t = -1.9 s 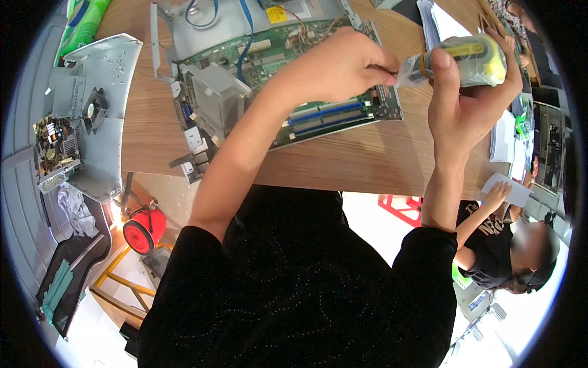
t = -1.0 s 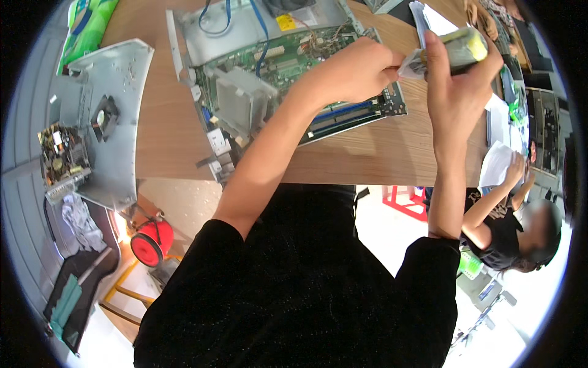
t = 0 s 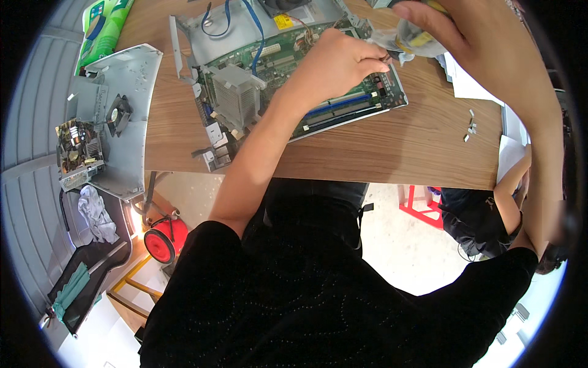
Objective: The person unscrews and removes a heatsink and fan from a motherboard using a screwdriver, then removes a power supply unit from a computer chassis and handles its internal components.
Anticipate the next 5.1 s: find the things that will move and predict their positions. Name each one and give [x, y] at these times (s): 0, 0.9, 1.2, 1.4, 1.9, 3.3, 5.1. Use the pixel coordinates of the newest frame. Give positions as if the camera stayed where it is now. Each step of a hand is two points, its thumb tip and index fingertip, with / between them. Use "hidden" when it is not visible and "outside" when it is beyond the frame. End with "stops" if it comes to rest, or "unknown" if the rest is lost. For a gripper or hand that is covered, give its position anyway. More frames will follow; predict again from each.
yellow and black screwdriver with plastic-wrapped handle: [415, 37] [423, 29] [413, 29] [415, 35] [405, 40] hidden [386, 17]
left hand: [388, 69]/[383, 58] [384, 79]/[378, 67] [379, 68]/[378, 56] [376, 70]/[373, 57] [388, 78]/[377, 64] [166, 102]/[163, 95] [353, 44]/[362, 35]
right hand: [430, 53]/[422, 32] [438, 61]/[434, 36] [437, 65]/[433, 38] [441, 68]/[438, 40] [436, 73]/[436, 45] unknown

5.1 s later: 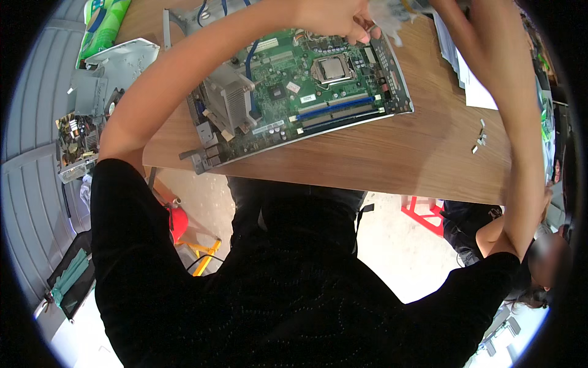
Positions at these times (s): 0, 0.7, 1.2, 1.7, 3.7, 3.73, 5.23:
yellow and black screwdriver with plastic-wrapped handle: [393, 13] [384, 3] outside outside [418, 46] [415, 45] [401, 45]
left hand: [358, 40]/[369, 31] [364, 36]/[369, 33] [374, 41]/[373, 25] [372, 39]/[382, 24] [129, 125]/[128, 121] [130, 128]/[129, 123] [345, 80]/[353, 69]
right hand: outside outside outside outside [447, 43]/[449, 10] [442, 44]/[445, 9] [416, 28]/[425, 7]

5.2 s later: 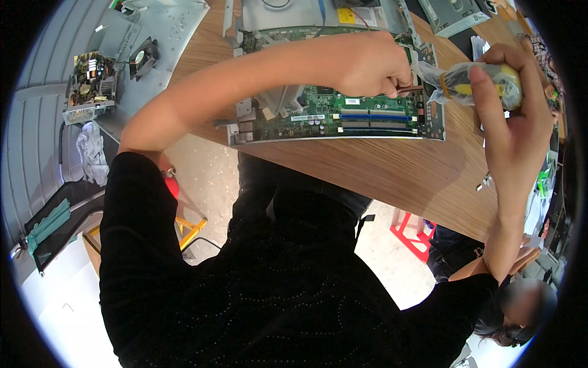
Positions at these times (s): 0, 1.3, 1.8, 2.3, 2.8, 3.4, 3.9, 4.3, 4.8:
yellow and black screwdriver with plastic-wrapped handle: [459, 85] [463, 86] [436, 70] [438, 63] [441, 74] [460, 62] [451, 61] [455, 64] [521, 102]
left hand: [395, 96]/[403, 88] [399, 99]/[405, 92] [382, 97]/[380, 79] [390, 102]/[377, 83] [391, 110]/[386, 80] [400, 108]/[400, 78] [398, 106]/[398, 77] [397, 112]/[392, 82] [374, 97]/[393, 75]
right hand: [476, 76]/[486, 61] [481, 85]/[491, 62] [436, 84]/[443, 36] [455, 93]/[453, 42] [462, 94]/[450, 42] [449, 76]/[439, 12] [444, 66]/[443, 2] [465, 67]/[460, 15] unknown

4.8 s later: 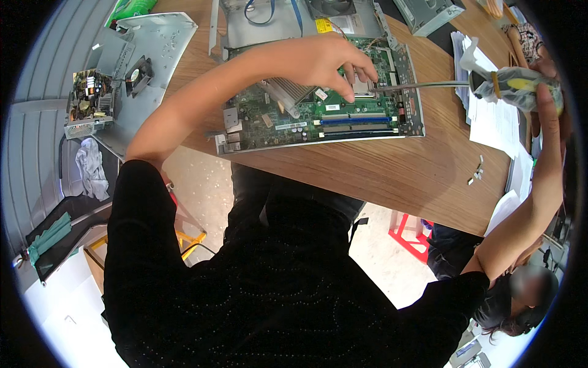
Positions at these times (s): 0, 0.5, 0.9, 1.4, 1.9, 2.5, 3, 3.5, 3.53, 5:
yellow and black screwdriver with plastic-wrapped handle: [498, 86] [533, 131] [474, 157] [409, 153] [377, 113] [448, 125] [438, 129] [447, 149] [447, 149] [441, 147]
finned metal heatsink: [288, 92] [288, 92] [288, 92] [288, 92] [290, 77] [377, 52] [372, 72] [367, 69] [367, 69] [364, 73]
left hand: [352, 101]/[370, 78] [218, 13]/[217, 10] [156, 60]/[154, 61] [162, 53]/[163, 47] [262, 94]/[258, 75] [355, 32]/[349, 49] [341, 37]/[339, 50] [339, 40]/[335, 53] [339, 41]/[335, 54] [341, 48]/[336, 56]
right hand: [534, 91]/[534, 66] [559, 146]/[559, 130] [490, 106]/[477, 96] [378, 109]/[374, 96] [316, 70]/[323, 79] [405, 62]/[407, 81] [404, 71]/[411, 78] [424, 78]/[426, 81] [423, 79]/[426, 82] [409, 80]/[414, 92]

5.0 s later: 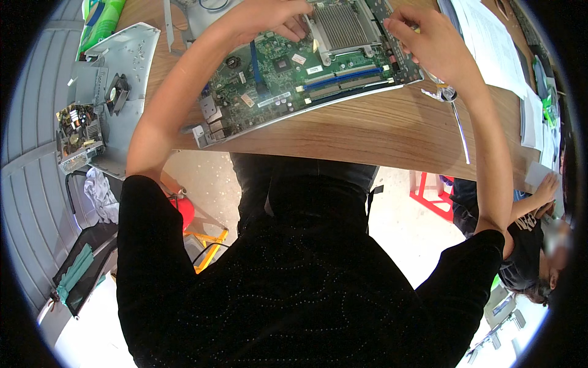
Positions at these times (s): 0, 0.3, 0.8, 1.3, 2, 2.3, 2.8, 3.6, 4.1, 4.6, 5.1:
yellow and black screwdriver with plastic-wrapped handle: [445, 90] [476, 78] [509, 67] [484, 61] [483, 56] [474, 41] [498, 38] [475, 14] outside outside outside
left hand: [309, 8]/[308, 19] [314, 7]/[308, 18] [367, 60]/[384, 46] [363, 52]/[386, 31] [373, 49]/[394, 29] outside [318, 5]/outside [317, 9]/[327, 4] [307, 8]/[317, 3] outside [449, 4]/outside
right hand: [390, 21]/[400, 35] outside/[443, 9] unknown

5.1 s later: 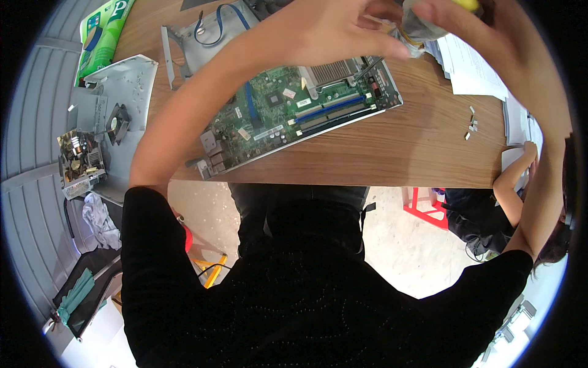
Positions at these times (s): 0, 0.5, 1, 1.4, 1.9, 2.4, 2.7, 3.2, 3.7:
yellow and black screwdriver with plastic-wrapped handle: [421, 24] [434, 31] [439, 28] [449, 34] [459, 37] [465, 56] [469, 41] [463, 25] [461, 46]
left hand: [421, 33]/[405, 10] [405, 70]/[432, 30] [426, 82]/[430, 43] [432, 64]/[431, 30] [449, 76]/[448, 42] [458, 85]/[458, 60] [462, 80]/[463, 51] [460, 60]/[467, 38] [452, 79]/[464, 49]
right hand: [452, 34]/outside [462, 40]/outside [474, 40]/[470, 7] [476, 42]/[477, 2] [479, 53]/[464, 7] [424, 48]/[415, 15] [447, 8]/[451, 8] [464, 23]/[470, 11] [446, 46]/[447, 12]

